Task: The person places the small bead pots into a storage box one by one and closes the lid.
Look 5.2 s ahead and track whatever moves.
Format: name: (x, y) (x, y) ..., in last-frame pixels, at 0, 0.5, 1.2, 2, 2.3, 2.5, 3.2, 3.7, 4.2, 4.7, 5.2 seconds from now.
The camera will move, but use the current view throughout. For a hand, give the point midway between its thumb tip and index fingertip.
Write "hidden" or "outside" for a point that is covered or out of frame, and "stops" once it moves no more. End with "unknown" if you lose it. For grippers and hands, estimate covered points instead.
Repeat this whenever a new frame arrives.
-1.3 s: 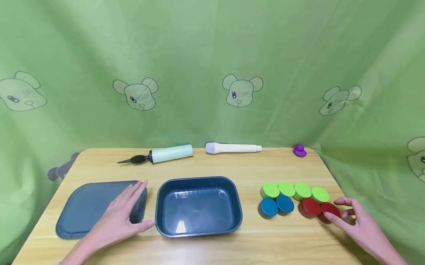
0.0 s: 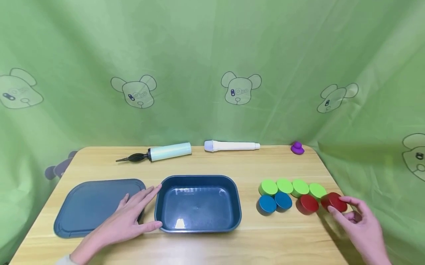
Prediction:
red bead pot: (334, 202) (305, 190) (253, 183) (218, 186) (202, 189) (194, 191) (182, 194) (174, 191) stops
right hand: (341, 203) (315, 190) (264, 183) (229, 187) (212, 190) (204, 191) (194, 196) (188, 197) (199, 193) (236, 185) (289, 185)

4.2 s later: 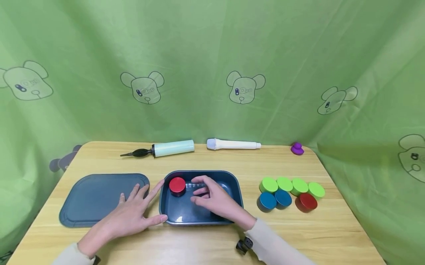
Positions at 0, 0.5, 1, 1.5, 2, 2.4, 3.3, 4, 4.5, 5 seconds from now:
red bead pot: (306, 202) (306, 202) (306, 202) (306, 202) (308, 202) (308, 202) (308, 202) (310, 201) (304, 195) (289, 189)
right hand: (202, 188) (239, 181) (290, 182) (316, 199) (316, 201) (315, 201) (314, 200) (317, 200) (311, 194) (298, 187)

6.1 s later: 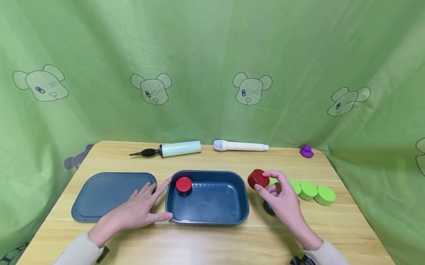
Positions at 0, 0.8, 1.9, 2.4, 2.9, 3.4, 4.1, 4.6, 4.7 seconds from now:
red bead pot: (258, 180) (234, 176) (209, 183) (205, 186) stops
right hand: (268, 180) (244, 176) (219, 183) (216, 187) (217, 187) (219, 184) (233, 184) (258, 182) (261, 182)

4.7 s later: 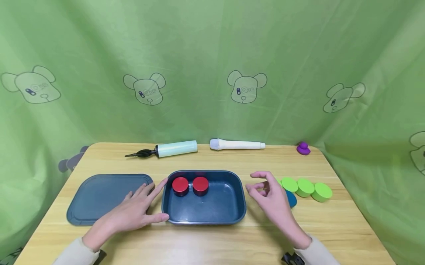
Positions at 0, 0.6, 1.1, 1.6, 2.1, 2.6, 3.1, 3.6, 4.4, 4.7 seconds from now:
blue bead pot: (292, 199) (292, 199) (292, 199) (292, 199) (288, 199) (288, 199) (288, 200) (291, 197) (289, 188) (281, 185)
right hand: (258, 180) (284, 182) (297, 188) (297, 196) (294, 199) (294, 200) (295, 199) (299, 197) (297, 187) (290, 185)

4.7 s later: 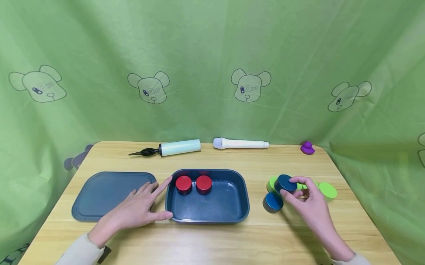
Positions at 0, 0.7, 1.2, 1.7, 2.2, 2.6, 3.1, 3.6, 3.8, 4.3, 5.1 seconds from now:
blue bead pot: (286, 185) (254, 179) (235, 178) (223, 179) (217, 184) stops
right hand: (294, 184) (262, 181) (244, 180) (232, 181) (226, 184) (225, 186) (225, 184) (231, 180) (235, 178) (253, 176) (279, 186)

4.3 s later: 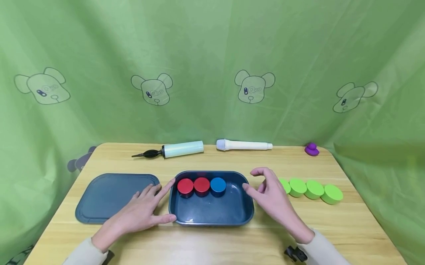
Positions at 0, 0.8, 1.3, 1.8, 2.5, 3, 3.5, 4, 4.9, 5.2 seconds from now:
blue bead pot: (278, 205) (278, 205) (278, 205) (279, 205) (278, 202) (271, 195) (260, 188) (245, 183) (234, 190) (234, 190)
right hand: (257, 178) (284, 188) (287, 200) (286, 205) (286, 201) (279, 193) (269, 188) (255, 183) (245, 191) (244, 192)

